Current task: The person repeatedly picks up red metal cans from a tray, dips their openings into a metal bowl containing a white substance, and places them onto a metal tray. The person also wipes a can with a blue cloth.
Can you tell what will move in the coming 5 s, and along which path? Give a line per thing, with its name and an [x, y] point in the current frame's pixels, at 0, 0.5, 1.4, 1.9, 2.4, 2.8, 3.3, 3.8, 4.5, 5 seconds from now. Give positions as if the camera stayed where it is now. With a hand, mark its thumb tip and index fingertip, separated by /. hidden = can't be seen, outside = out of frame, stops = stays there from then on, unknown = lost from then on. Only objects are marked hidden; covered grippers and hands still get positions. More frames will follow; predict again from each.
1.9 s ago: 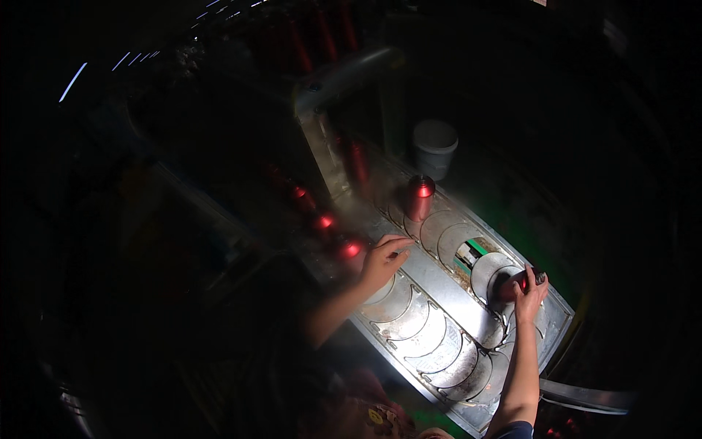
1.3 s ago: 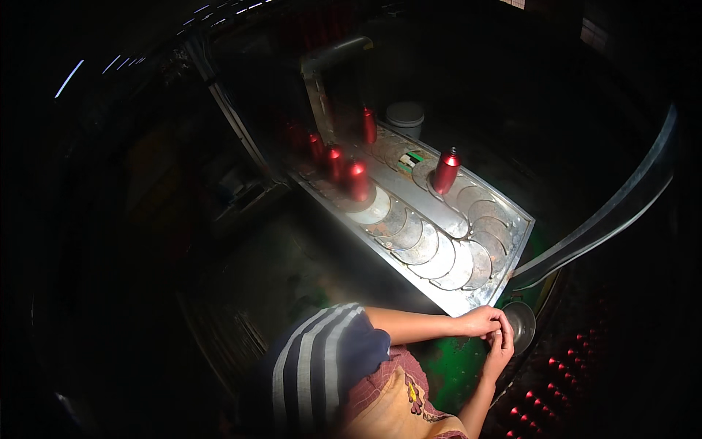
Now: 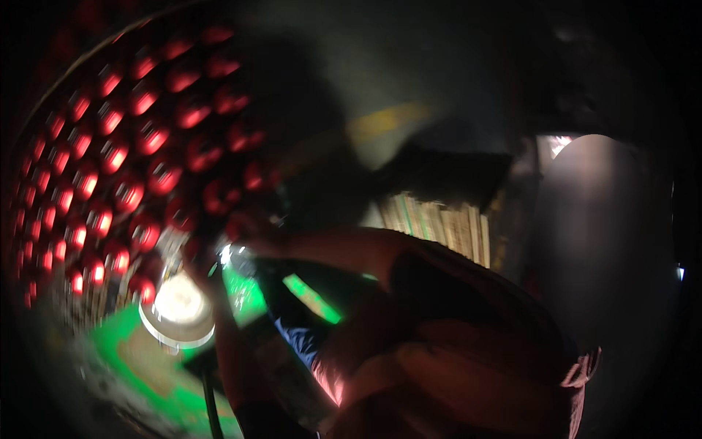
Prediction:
red metal can: [143, 285] [143, 285] [143, 285] [143, 285] [143, 285] [143, 285] [142, 269] [213, 344] [209, 390] [132, 311]
red metal can: [201, 250] [233, 361] [183, 387] [180, 232] [189, 237] [199, 234] stops
red metal can: [244, 227] [281, 277] [216, 362] [248, 180] [265, 196] [271, 197] stops
red metal can: [258, 176] [258, 176] [258, 176] [258, 176] [258, 176] [258, 176] [294, 141] [285, 313] [211, 364] [154, 276]
left hand: [214, 252]/[206, 242] [212, 359]/[201, 343] [179, 361]/[184, 346] [176, 236]/[163, 225] [209, 240]/[203, 224] [167, 277]/[146, 272] [156, 266]/[142, 254] [174, 359]/[166, 344] [181, 374]/[178, 361] [122, 324]/[109, 322]
right hand: [237, 250]/[228, 220] [270, 254]/[256, 251] [186, 330]/[178, 329] [241, 204]/[229, 188] [268, 215]/[252, 208] [266, 174]/[252, 157] [298, 153]/[285, 138] [275, 289]/[258, 287] [187, 346]/[184, 349] [171, 290]/[153, 293]

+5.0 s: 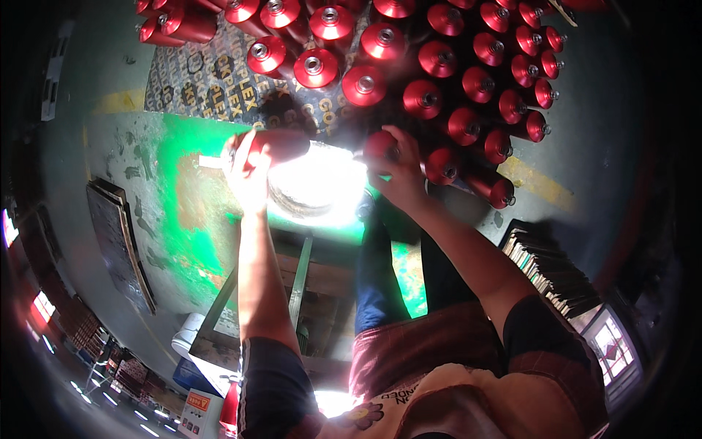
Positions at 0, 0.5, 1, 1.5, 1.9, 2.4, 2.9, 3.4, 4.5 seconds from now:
red metal can: [272, 146] [273, 107] [273, 107] [273, 107] [295, 124] [419, 368] [398, 429] [334, 430] [312, 438]
red metal can: [441, 165] [441, 165] [441, 165] [439, 164] [443, 183] [482, 332] [452, 375] [350, 413] [323, 411]
red metal can: [490, 187] [490, 187] [488, 181] [469, 183] [464, 217] [501, 343] [481, 374] [377, 417] [296, 413]
red metal can: [381, 150] [388, 135] [403, 135] [341, 163] [315, 192] [334, 347] [345, 413] outside [315, 437]
left hand: [266, 150]/[252, 135] [298, 120]/[296, 99] [393, 148]/[405, 135] [294, 123]/[259, 122] [296, 152]/[289, 136] [414, 404]/[415, 404] outside [339, 438]/[334, 437] outside
right hand: [373, 175]/[361, 162] [408, 176]/[402, 152] [507, 182]/[508, 172] [463, 191]/[461, 167] [461, 217]/[460, 201] [492, 363]/[489, 356] [459, 401]/[455, 400] [356, 436]/[351, 436] [367, 434]/[362, 433]

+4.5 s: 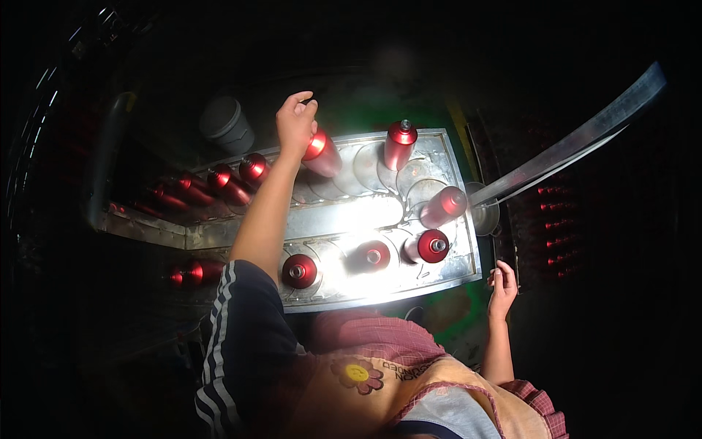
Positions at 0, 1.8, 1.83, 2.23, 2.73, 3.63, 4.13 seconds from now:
red metal can: hidden [544, 215] [544, 215] [542, 212] [521, 207] [490, 193] [523, 193]
red metal can: hidden [548, 246] [548, 246] [546, 255] [530, 242] [520, 218] [532, 228]
left hand: [315, 102]/[313, 95] [539, 222]/[547, 220] [539, 222]/[547, 220] [539, 219]/[545, 215] [523, 198]/[520, 199] [498, 188]/[496, 190] [528, 200]/[531, 195]
right hand: [497, 273]/[497, 265] [540, 248]/[549, 241] [539, 249]/[548, 241] [542, 259]/[548, 251] [539, 232]/[529, 230] [525, 208]/[515, 207] [531, 230]/[534, 224]

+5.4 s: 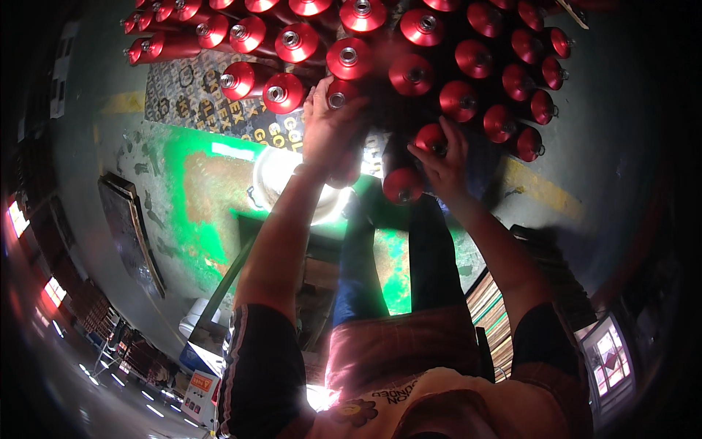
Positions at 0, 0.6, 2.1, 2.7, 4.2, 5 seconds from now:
red metal can: [430, 140] [477, 172] [307, 160] [371, 127] hidden hidden
red metal can: [341, 95] [245, 178] [217, 203] [244, 141] [272, 167] [272, 167]
red metal can: [241, 80] [241, 80] [241, 80] [241, 80] [256, 365] [252, 351]
red metal can: [283, 93] [283, 93] [283, 93] [283, 93] [302, 297] [283, 383]
left hand: [358, 122]/[364, 104] [258, 216]/[236, 192] [191, 203]/[185, 193] [266, 142]/[254, 126] [216, 359]/[211, 330] [245, 328]/[256, 326]
right hand: [423, 160]/[410, 148] [477, 198]/[472, 180] [340, 176]/[319, 143] [375, 155]/[354, 145] [296, 266]/[255, 203] [260, 330]/[253, 351]

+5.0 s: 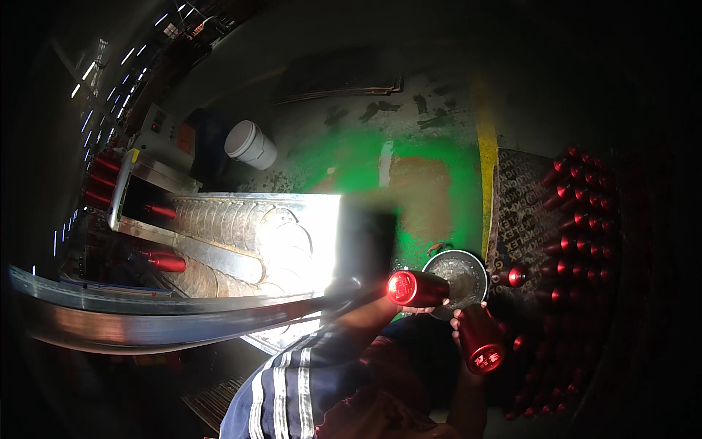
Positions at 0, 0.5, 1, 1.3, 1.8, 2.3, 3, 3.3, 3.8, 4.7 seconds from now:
red metal can: [418, 289] [331, 396] [207, 389] [150, 265] [147, 221] [139, 245] hidden hidden hidden hidden
red metal can: [480, 338] outside outside [237, 379] [171, 225] [153, 246] hidden hidden hidden hidden
red metal can: hidden hidden hidden hidden hidden hidden hidden [515, 334] [515, 334] [409, 343]
red metal can: hidden hidden hidden hidden hidden hidden [509, 412] [509, 412] [521, 396] [480, 406]
left hand: [430, 279]/[445, 293] [342, 380]/[355, 389] [213, 352]/[227, 355] [156, 246]/[157, 235] [170, 225]/[167, 216] [187, 320]/[192, 316] [387, 438]/[391, 434] [466, 401]/[467, 398] [521, 364]/[534, 365] [465, 341]/[465, 337]
right hand: [487, 310]/[472, 307] outside/[413, 432] outside/[332, 433] [268, 381]/[268, 367] [188, 226]/[184, 216] [179, 302]/[172, 294] outside/[386, 438] [436, 437]/[444, 432] [505, 391]/[519, 388] [492, 397]/[489, 385]

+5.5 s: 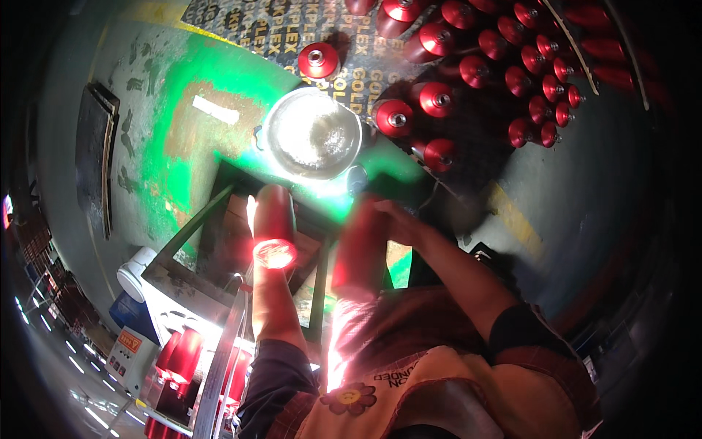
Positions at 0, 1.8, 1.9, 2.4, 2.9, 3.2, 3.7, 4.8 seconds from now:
red metal can: [274, 225] [436, 149] [436, 149] [436, 149] [436, 149] [436, 149] [436, 149] [462, 214]
red metal can: [362, 247] [483, 164] [483, 164] [483, 164] [483, 164] [483, 164] [483, 164] [496, 204]
red metal can: [520, 132] [517, 99] [415, 166] [257, 209] [266, 224] [405, 221] [456, 185] [490, 251]
red metal can: [546, 134] [533, 171] [500, 209] [339, 238] [360, 244] [465, 216] [506, 166] hidden
left hand: [251, 196]/[274, 188] [472, 107]/[471, 65] [350, 134]/[349, 103] [258, 180]/[277, 172] [260, 193]/[282, 185] [387, 203]/[391, 185] [463, 197]/[471, 189] [463, 231]/[462, 219]
right hand: [376, 211]/[359, 208] [559, 187]/[574, 170] [541, 206]/[538, 185] [343, 191]/[320, 188] [386, 207]/[368, 199] [480, 218]/[488, 203] [507, 175]/[516, 164] [504, 224]/[506, 217]

